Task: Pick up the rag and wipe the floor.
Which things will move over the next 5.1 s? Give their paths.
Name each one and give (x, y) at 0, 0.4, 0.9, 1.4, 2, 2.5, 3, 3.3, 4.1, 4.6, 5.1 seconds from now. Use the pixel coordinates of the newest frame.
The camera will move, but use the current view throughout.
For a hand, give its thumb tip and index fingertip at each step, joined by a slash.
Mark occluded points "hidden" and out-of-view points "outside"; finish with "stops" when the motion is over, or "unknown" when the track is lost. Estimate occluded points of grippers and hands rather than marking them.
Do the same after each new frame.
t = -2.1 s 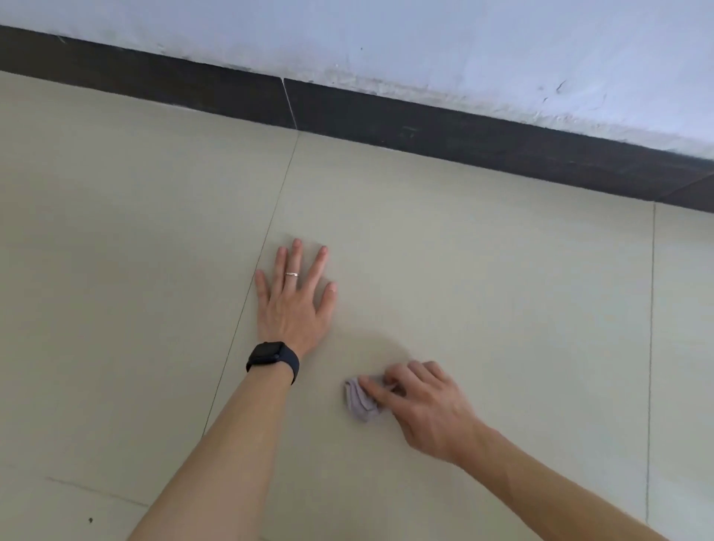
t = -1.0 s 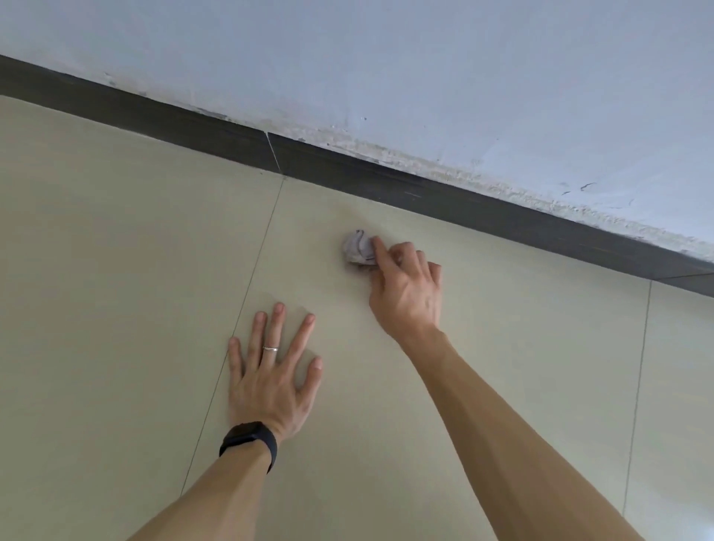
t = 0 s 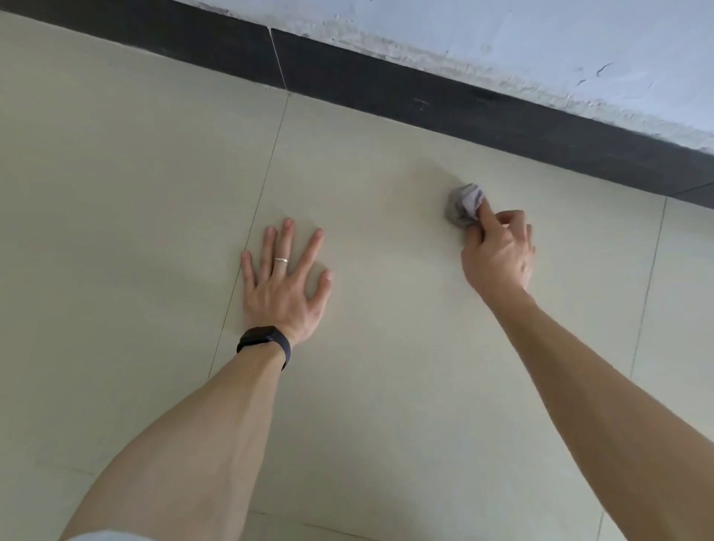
small crumpled gray rag: (466, 206) (324, 453) (264, 518) (264, 474) (281, 417) (360, 250) (356, 204) (196, 223) (193, 242) (160, 360) (109, 470)
left hand: (323, 273)/(312, 232) (304, 281)/(302, 239) (191, 447)/(178, 407) (178, 480)/(177, 416) (154, 395)/(159, 339) (149, 266)/(138, 220) (138, 219)/(128, 172) (138, 220)/(130, 175) (140, 221)/(127, 172) (134, 236)/(128, 186) (104, 383)/(94, 335)
right hand: (477, 228)/(478, 198) (357, 446)/(327, 424) (298, 511)/(264, 494) (311, 488)/(290, 465) (322, 443)/(298, 411) (364, 273)/(376, 243) (357, 226)/(370, 201) (221, 228)/(212, 204) (222, 259)/(203, 230) (189, 377)/(170, 342) (149, 474)/(120, 447)

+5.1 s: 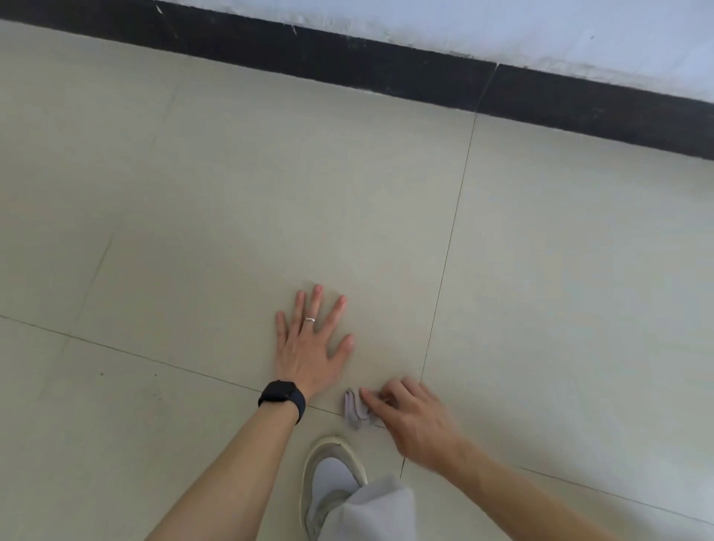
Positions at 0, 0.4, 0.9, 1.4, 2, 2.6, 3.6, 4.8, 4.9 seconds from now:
small crumpled gray rag: (358, 408) (310, 370) (242, 372) (130, 341) (187, 182) (209, 118) (129, 67) (481, 161) (495, 163)
left hand: (349, 335)/(340, 296) (279, 332)/(267, 299) (155, 321)/(135, 295) (80, 330)/(72, 300) (112, 250)/(84, 225) (151, 226)/(128, 207) (155, 228)/(133, 208) (151, 223)/(129, 204) (167, 217)/(148, 195)
right hand: (388, 415)/(368, 387) (332, 377)/(319, 350) (272, 365)/(245, 350) (148, 331)/(135, 322) (197, 176)/(191, 162) (221, 118)/(215, 104) (145, 74)/(133, 56) (479, 193)/(487, 175) (485, 197)/(508, 176)

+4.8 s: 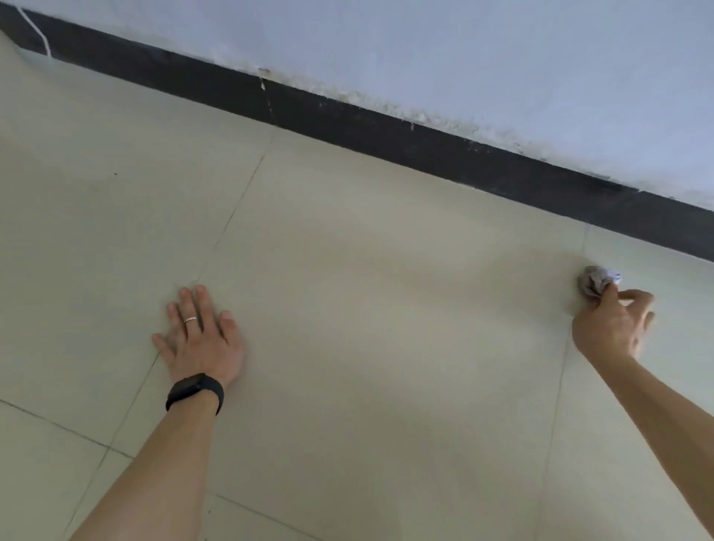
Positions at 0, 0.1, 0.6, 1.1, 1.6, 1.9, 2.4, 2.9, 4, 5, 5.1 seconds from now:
small crumpled gray rag: (599, 282) (615, 287) (568, 231) (447, 187) (356, 295) (350, 260) (269, 231) (110, 267) (129, 341) (139, 225) (149, 201)
left hand: (220, 316)/(196, 290) (240, 312)/(220, 282) (321, 280)/(285, 255) (320, 281)/(283, 255) (314, 279)/(279, 253) (202, 329)/(168, 301) (130, 372)/(84, 355) (133, 371)/(86, 356) (115, 382)/(77, 364) (122, 377)/(83, 364) (122, 378)/(83, 364)
right hand: (597, 320)/(603, 297) (604, 325)/(628, 301) (563, 263)/(573, 240) (455, 214)/(452, 193) (386, 309)/(363, 282) (372, 275)/(357, 248) (287, 242)/(276, 222) (131, 268)/(112, 255) (146, 326)/(116, 324) (158, 227)/(143, 210) (173, 216)/(161, 193)

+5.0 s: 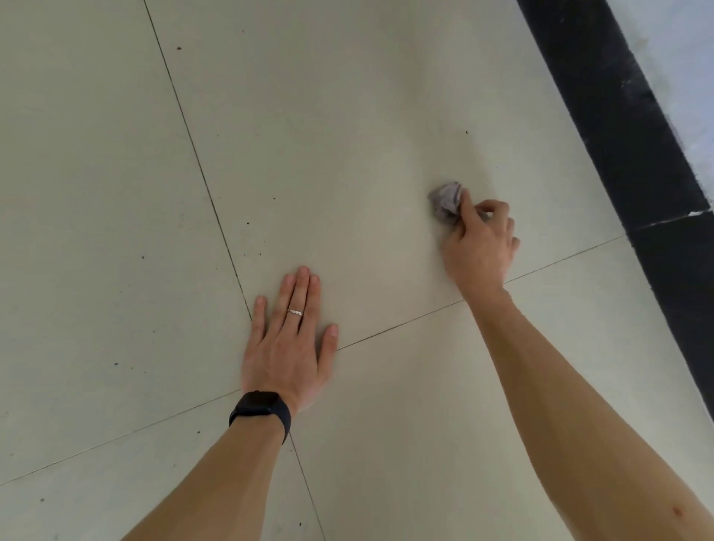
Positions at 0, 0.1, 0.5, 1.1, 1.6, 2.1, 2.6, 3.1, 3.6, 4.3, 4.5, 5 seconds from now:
small crumpled gray rag: (448, 202) (473, 189) (520, 315) outside outside outside outside outside hidden hidden hidden hidden
left hand: (326, 325)/(307, 277) (326, 325)/(307, 278) (327, 325)/(308, 277) (369, 386)/(365, 335) outside outside outside outside unknown
right hand: (467, 225)/(464, 194) (481, 226)/(485, 190) (539, 340)/(534, 306) outside outside outside outside outside unknown

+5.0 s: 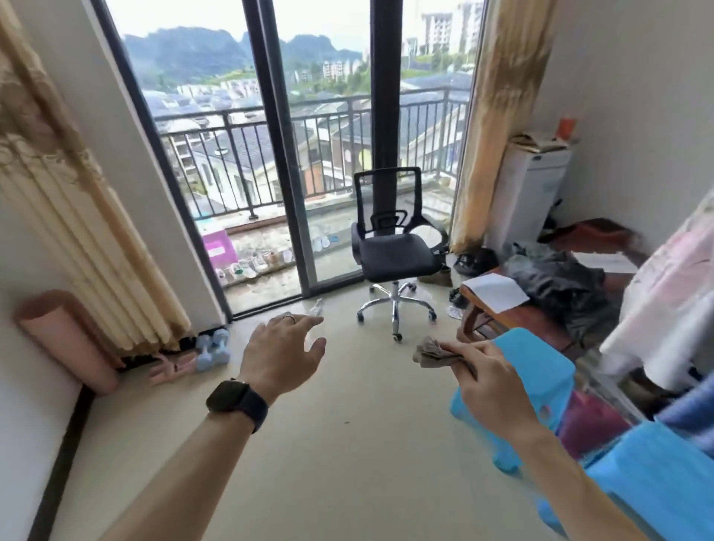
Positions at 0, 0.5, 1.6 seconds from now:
small crumpled gray rag: (435, 355) (519, 335) (533, 359)
left hand: (324, 336)/(322, 313) (445, 292)/(447, 285) (519, 360)/(523, 347)
right hand: (453, 361)/(438, 342) (530, 340)/(522, 329) (527, 375)/(545, 364)

